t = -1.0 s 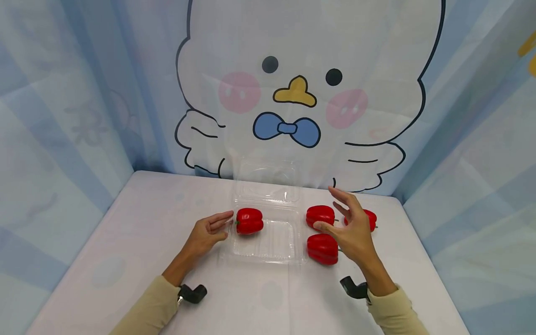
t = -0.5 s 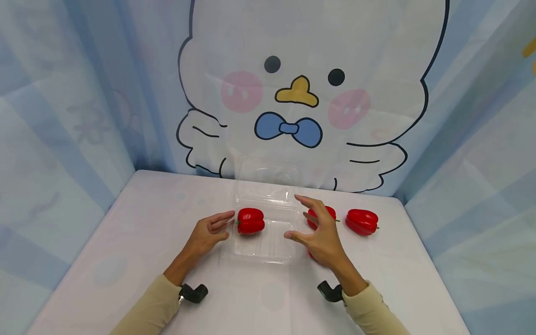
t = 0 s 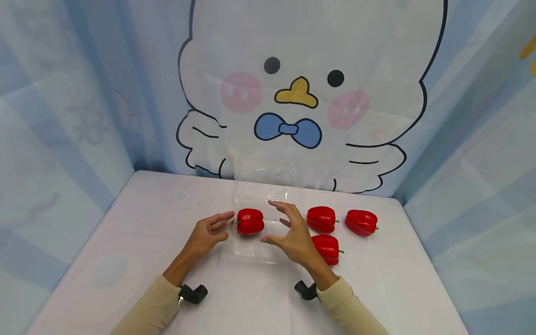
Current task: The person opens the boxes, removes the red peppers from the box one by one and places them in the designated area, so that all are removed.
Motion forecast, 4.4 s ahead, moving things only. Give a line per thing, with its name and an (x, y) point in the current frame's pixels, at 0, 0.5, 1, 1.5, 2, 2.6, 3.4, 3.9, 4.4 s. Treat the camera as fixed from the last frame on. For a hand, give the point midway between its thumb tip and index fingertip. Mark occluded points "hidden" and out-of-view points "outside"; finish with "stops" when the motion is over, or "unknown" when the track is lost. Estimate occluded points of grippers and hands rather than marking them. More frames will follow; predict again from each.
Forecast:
red bell pepper: (250, 221) (250, 221) (250, 222) (250, 223) (249, 224) (253, 224) (267, 216) (283, 212) (304, 216)
right hand: (267, 219) (254, 220) (252, 220) (252, 221) (252, 222) (257, 221) (275, 213) (291, 211) (313, 214)

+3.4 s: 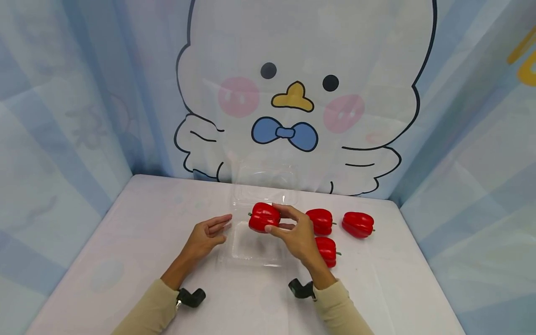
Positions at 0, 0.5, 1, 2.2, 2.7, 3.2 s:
red bell pepper: (265, 218) (280, 214) (301, 218) (355, 233) (361, 245) hidden
right hand: (272, 215) (288, 213) (310, 216) (364, 230) (369, 240) unknown

